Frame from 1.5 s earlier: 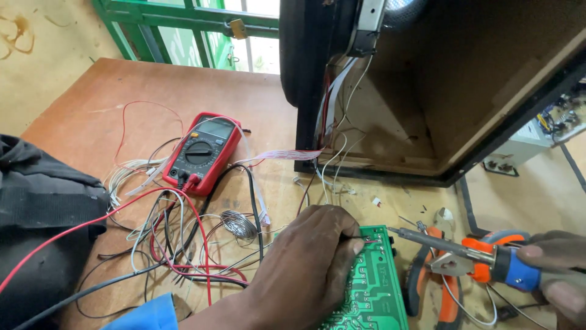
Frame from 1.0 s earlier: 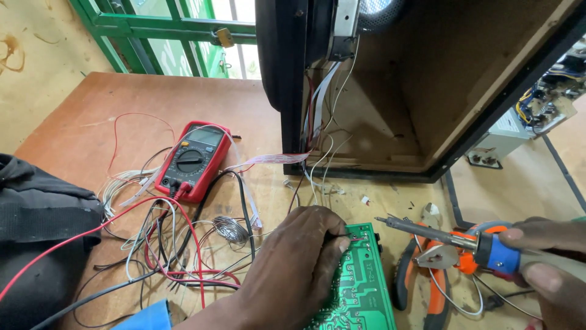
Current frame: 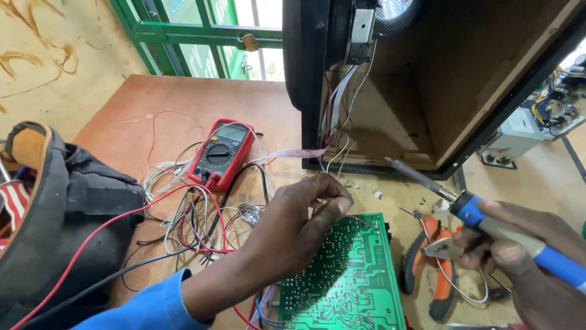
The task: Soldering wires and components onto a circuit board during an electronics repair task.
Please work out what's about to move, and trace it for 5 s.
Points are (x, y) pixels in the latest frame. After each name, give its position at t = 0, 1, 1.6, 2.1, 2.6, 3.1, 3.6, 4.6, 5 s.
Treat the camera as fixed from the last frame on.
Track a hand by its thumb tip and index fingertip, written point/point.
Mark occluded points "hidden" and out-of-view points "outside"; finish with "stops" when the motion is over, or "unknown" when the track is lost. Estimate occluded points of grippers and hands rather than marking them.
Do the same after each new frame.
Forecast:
blue and grey soldering iron: (472, 212) (412, 194) (447, 194) (495, 187) (459, 184) (436, 189) (413, 200) (453, 199) (467, 200)
green circuit board: (341, 275) (341, 275) (341, 275) (341, 275) (341, 275) (341, 275) (345, 281) (355, 271) (366, 257)
thin red and black wire pair: (357, 218) (364, 227) (366, 228) (367, 220) (380, 226) (352, 214) (349, 227) (359, 236) (373, 243)
left hand: (344, 202)/(345, 209) (358, 237)/(359, 207) (351, 234)/(349, 203) (342, 218)/(345, 202) (363, 233)/(364, 228) (337, 217)/(337, 222) (330, 216)/(334, 221) (337, 228)/(344, 222) (356, 227)/(359, 220)
right hand: (503, 246)/(487, 202) (376, 232)/(393, 194) (392, 229)/(432, 206) (415, 234)/(480, 204) (403, 234)/(452, 197) (399, 261)/(423, 197) (398, 324)/(398, 196) (392, 298)/(438, 200) (387, 291)/(455, 205)

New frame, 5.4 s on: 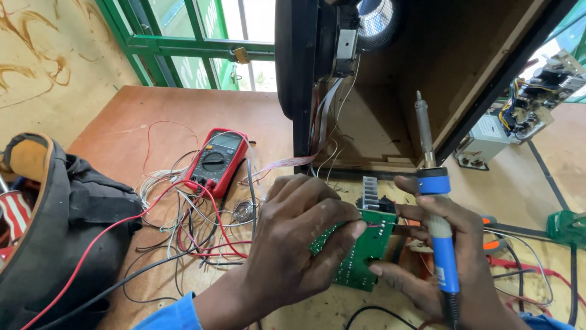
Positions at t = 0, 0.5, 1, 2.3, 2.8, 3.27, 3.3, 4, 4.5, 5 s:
blue and grey soldering iron: (436, 198) (437, 196) (453, 196) hidden hidden (441, 209) (441, 209) (454, 212) (453, 219) (451, 226)
green circuit board: (355, 248) (357, 239) (348, 232) (363, 233) (362, 239) (357, 240) (356, 240) (346, 243) stops
thin red and black wire pair: (370, 225) (374, 211) (362, 199) (374, 206) (376, 206) (367, 205) (367, 204) (360, 208) stops
left hand: (360, 224)/(354, 221) (365, 206)/(361, 206) (352, 198)/(344, 205) (360, 209)/(357, 206) (364, 209)/(359, 207) (355, 210)/(348, 211) (354, 211)/(349, 211) (347, 209)/(342, 210) stops
right hand: (376, 275)/(424, 200) (381, 263)/(423, 197) (414, 243)/(439, 206) unknown

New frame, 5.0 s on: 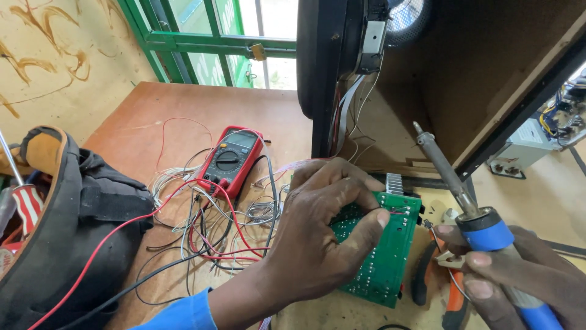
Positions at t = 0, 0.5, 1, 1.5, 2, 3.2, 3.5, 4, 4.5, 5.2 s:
blue and grey soldering iron: (490, 237) (485, 239) (482, 239) (484, 238) (482, 241) (469, 209) (435, 215) (438, 219) (427, 211) (461, 190)
green circuit board: (375, 251) (374, 256) (376, 260) (377, 257) (375, 256) (377, 259) (354, 272) (352, 262) stops
thin red and black wire pair: (395, 212) (395, 213) (397, 213) (396, 212) (396, 212) (390, 203) (373, 210) (364, 197) (383, 223) (361, 206)
left hand: (384, 213)/(372, 217) (384, 214)/(372, 220) (385, 217)/(374, 220) (385, 215)/(373, 218) (384, 215)/(373, 219) (378, 200)/(368, 212) (364, 204)/(360, 216) (356, 200)/(353, 214) (367, 222)/(375, 228) (283, 216)/(299, 194)
right hand: (477, 272)/(455, 242) (475, 277)/(458, 249) (470, 275)/(453, 241) (468, 265)/(445, 242) (466, 258)/(439, 238) (416, 274)/(454, 216) (395, 267)/(416, 211) (411, 270)/(422, 226) (397, 240)/(411, 215) (421, 209)/(443, 202)

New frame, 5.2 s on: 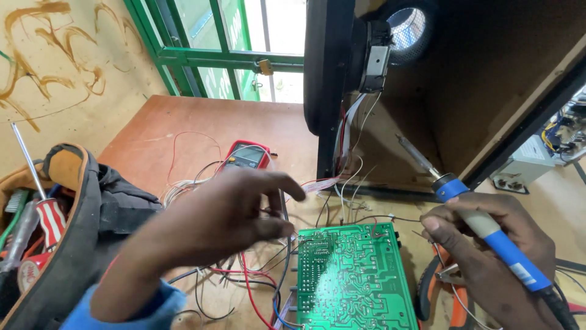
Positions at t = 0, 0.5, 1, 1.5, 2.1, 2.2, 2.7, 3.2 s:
blue and grey soldering iron: (464, 204) (451, 217) (442, 221) (441, 225) (449, 225) (455, 223) (466, 237) (459, 242)
thin red and black wire pair: (366, 218) (263, 136) (227, 139) (313, 207) (254, 180) (258, 184) (249, 245) (245, 238)
left hand: (292, 228)/(307, 206) (158, 104)/(154, 110) (168, 109)/(165, 101) (284, 162)/(283, 161) (370, 237)/(374, 237) (370, 241)/(370, 246) stops
right hand: (425, 222)/(447, 215) (418, 229)/(436, 216) (415, 235)/(426, 224) (413, 236)/(427, 226) (423, 240)/(436, 229) (442, 243)/(442, 236) (473, 260)/(477, 226) (466, 269)/(472, 234)

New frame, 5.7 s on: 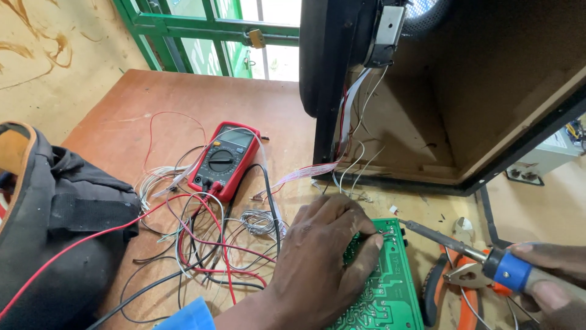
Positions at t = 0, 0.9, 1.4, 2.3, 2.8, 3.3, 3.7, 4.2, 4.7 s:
blue and grey soldering iron: (513, 272) (454, 236) (455, 236) (487, 250) (477, 247) (458, 241) (452, 231) (479, 237) (482, 248)
green circuit board: (375, 284) (375, 284) (375, 284) (375, 284) (375, 284) (375, 284) (383, 297) (411, 311) (429, 323)
thin red and black wire pair: (220, 244) (229, 252) (229, 266) (228, 263) (224, 254) (229, 254) (231, 259) (231, 268) (243, 271)
left hand: (378, 242)/(373, 238) (396, 282)/(398, 275) (390, 267)/(389, 264) (369, 243)/(370, 240) (368, 244)/(366, 248) (368, 241)/(370, 238) (377, 248)/(376, 250) (394, 266)/(386, 261) (392, 272)/(381, 266)
right hand: (506, 244)/(501, 275) (418, 280)/(436, 235) (421, 279)/(435, 240) (503, 271)/(506, 229) (490, 268)/(495, 230) (460, 273)/(461, 234) (411, 309)/(433, 233) (414, 322)/(466, 239) (422, 326)/(465, 245)

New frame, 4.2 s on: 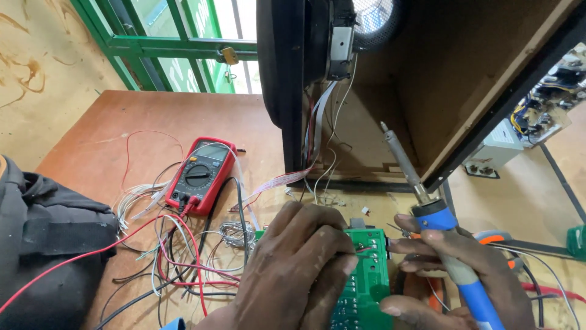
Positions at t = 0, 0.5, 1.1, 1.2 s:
blue and grey soldering iron: (438, 225) (439, 234) (438, 236) (445, 238)
thin red and black wire pair: (206, 270) (217, 271) (225, 265) (224, 266)
left hand: (355, 255)/(350, 252) (353, 260)/(347, 257) (335, 255)/(327, 254) (333, 255)/(327, 253)
right hand: (387, 309)/(426, 228) (392, 311)/(424, 233) (422, 282)/(421, 243) (425, 283)/(426, 245)

